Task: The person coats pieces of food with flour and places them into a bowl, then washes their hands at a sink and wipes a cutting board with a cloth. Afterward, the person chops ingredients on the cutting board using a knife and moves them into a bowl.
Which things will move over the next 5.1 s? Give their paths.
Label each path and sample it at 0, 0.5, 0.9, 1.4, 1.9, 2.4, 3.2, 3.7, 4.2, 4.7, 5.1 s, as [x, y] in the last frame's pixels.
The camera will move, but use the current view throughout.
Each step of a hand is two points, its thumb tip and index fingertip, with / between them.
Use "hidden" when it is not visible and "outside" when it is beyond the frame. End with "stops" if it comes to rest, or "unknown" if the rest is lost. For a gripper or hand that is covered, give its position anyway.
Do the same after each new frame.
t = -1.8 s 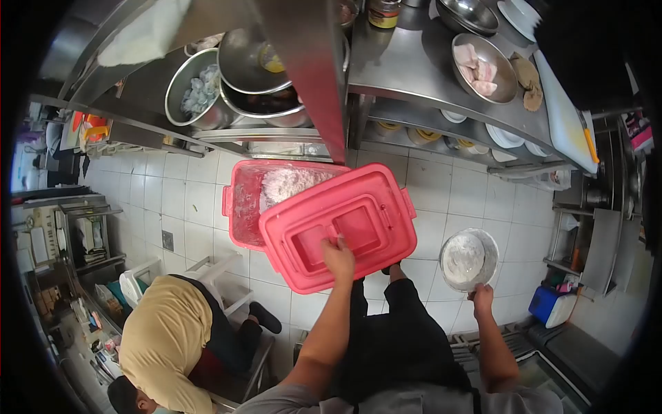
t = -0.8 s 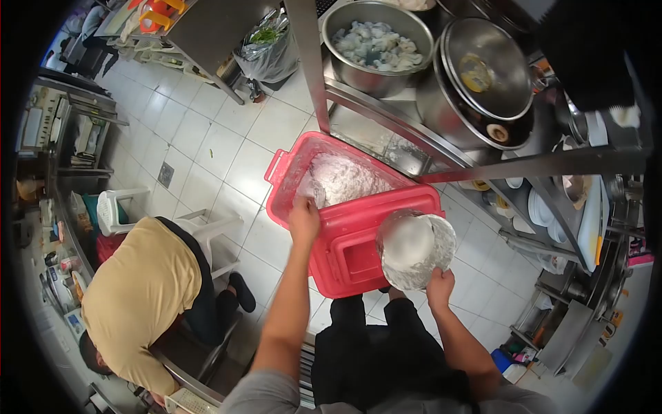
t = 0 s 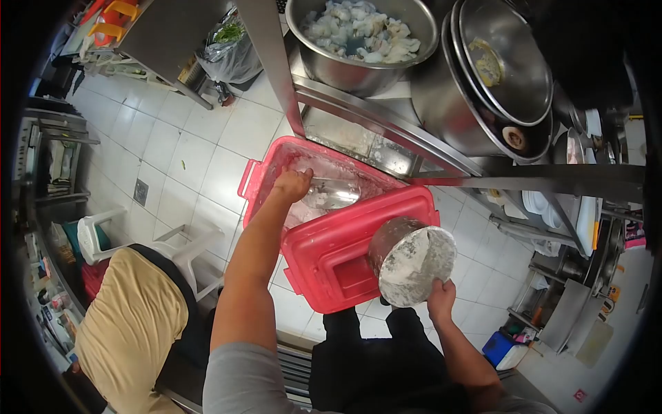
metal flour scoop: [333, 193] [303, 197] [312, 196] [310, 190] [383, 257] [422, 259] [293, 194] [322, 188] [316, 189] [317, 212] [422, 261]
left hand: [304, 181]/[303, 176] [280, 191]/[276, 188] [303, 188]/[300, 185] [278, 194]/[281, 181] [336, 260]/[340, 234] [415, 255]/[407, 242] [275, 188]/[272, 180] [308, 183]/[307, 181] [291, 189]/[293, 181] [268, 210]/[273, 189] [398, 247]/[400, 230]
right hand: [437, 280]/[431, 279] [437, 278]/[433, 284] [437, 280]/[433, 278] [436, 278]/[434, 284] [432, 275]/[432, 272] [438, 271]/[449, 256] stops

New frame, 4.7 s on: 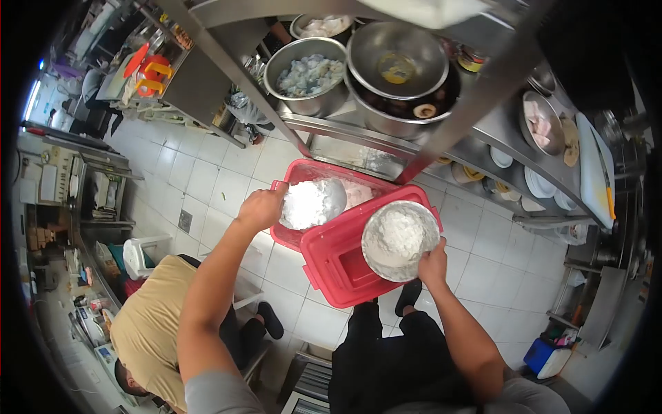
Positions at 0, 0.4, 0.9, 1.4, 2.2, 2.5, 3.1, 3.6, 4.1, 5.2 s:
red plastic bin lid: [360, 248] [360, 248] [360, 248] [360, 248] [331, 214] [333, 215] [330, 215] [334, 217] stops
metal flour pot: [400, 240] [404, 241] [398, 238] [400, 240] [438, 263] [397, 243] [350, 156] [351, 146] [344, 146] hidden
metal flour scoop: [312, 203] [389, 229] [360, 227] [326, 198] hidden hidden hidden hidden hidden hidden
left hand: [277, 202]/[281, 189] [361, 214]/[364, 203] [349, 214]/[346, 205] [330, 209]/[324, 204] [336, 213]/[332, 215] [328, 210]/[326, 211] [333, 211]/[331, 210] [342, 215]/[339, 213] [340, 211]/[336, 210] [518, 140]/[501, 137]
right hand: [428, 253]/[437, 238] [425, 253]/[436, 238] [426, 255]/[434, 242] [428, 256]/[437, 242] [465, 276]/[467, 262] [429, 261]/[431, 247] [376, 169]/[379, 158] [372, 142]/[377, 139] [364, 154]/[372, 153] [532, 144]/[532, 106]

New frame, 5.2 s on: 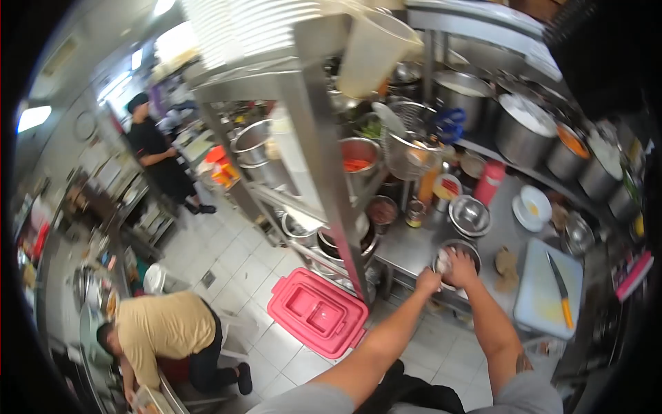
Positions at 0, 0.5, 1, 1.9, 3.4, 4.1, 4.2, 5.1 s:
shallow steel bowl: [456, 263] [398, 314] [311, 316] [295, 314] [293, 294] [259, 250] [262, 231] [287, 266]
bunch of raw meat pieces: [446, 263] [387, 308] [303, 315] [294, 312] hidden hidden hidden [335, 245]
left hand: [437, 274]/[429, 273] [377, 318]/[371, 317] [296, 326]/[296, 324] [281, 316]/[277, 313] [277, 296]/[276, 297] [244, 251]/[248, 252] [251, 235]/[254, 238] [276, 274]/[278, 273]
right hand: [442, 276]/[448, 249] [380, 322]/[390, 297] [305, 330]/[299, 304] [283, 316]/[287, 304] [334, 258]/[344, 256] [320, 264]/[327, 264] [324, 263]/[330, 261] [332, 256]/[341, 251]

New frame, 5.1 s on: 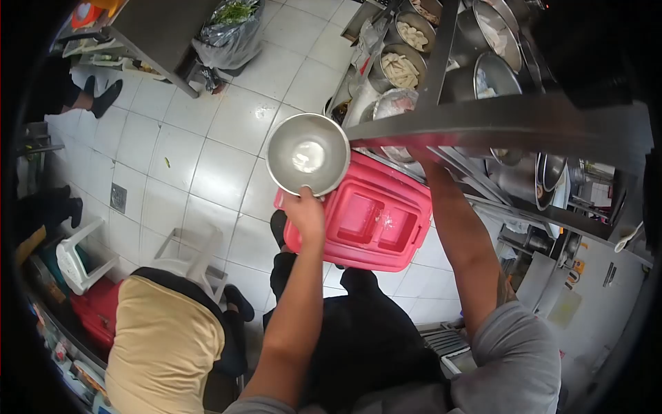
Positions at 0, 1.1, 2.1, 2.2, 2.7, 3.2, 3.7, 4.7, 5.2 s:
shallow steel bowl: [308, 154] [366, 225] stops
left hand: [303, 187]/[298, 178] [298, 218]/[287, 214] stops
right hand: [401, 125]/[408, 114] [382, 138]/[376, 122] [388, 126]/[383, 112] [387, 125]/[384, 110] [377, 124]/[371, 108] [383, 133]/[370, 113] [377, 130]/[373, 115] [382, 128]/[373, 111] [377, 123]/[371, 110]

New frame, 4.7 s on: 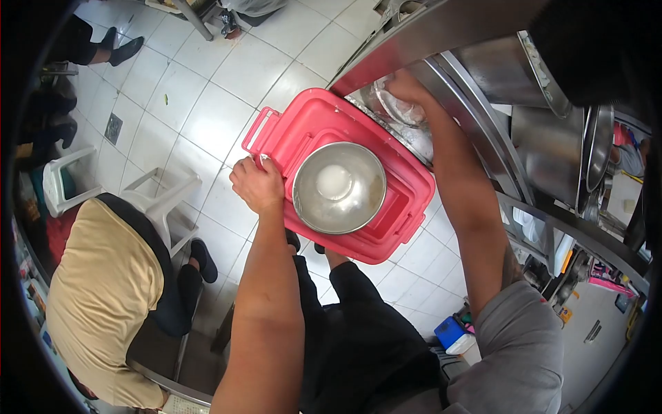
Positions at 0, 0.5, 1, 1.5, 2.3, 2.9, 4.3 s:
flour-coated meat piece: hidden hidden [397, 82] [401, 80] [317, 186] stops
right hand: [387, 85]/[381, 65] [384, 81]/[380, 65] [411, 81]/[418, 64] [419, 82]/[425, 72] [379, 160]/[375, 148] [405, 101]/[399, 91] [381, 72]/[378, 62]

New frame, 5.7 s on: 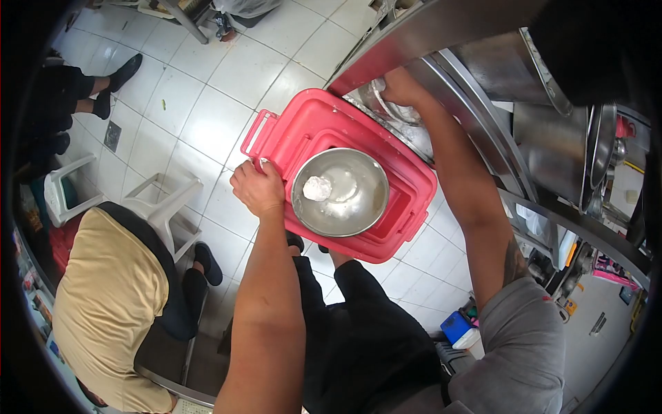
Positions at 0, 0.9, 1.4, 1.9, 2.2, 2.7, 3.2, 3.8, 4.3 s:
flour-coated meat piece: hidden hidden hidden hidden [406, 83] [407, 90] [382, 145] [332, 204] [332, 204]
right hand: [379, 86]/[379, 70] [383, 68]/[378, 54] [382, 69]/[377, 62] [380, 69]/[375, 54] [416, 82]/[405, 68] [401, 105]/[399, 78] [385, 171]/[364, 122] [406, 147]/[405, 122] [390, 70]/[397, 51]

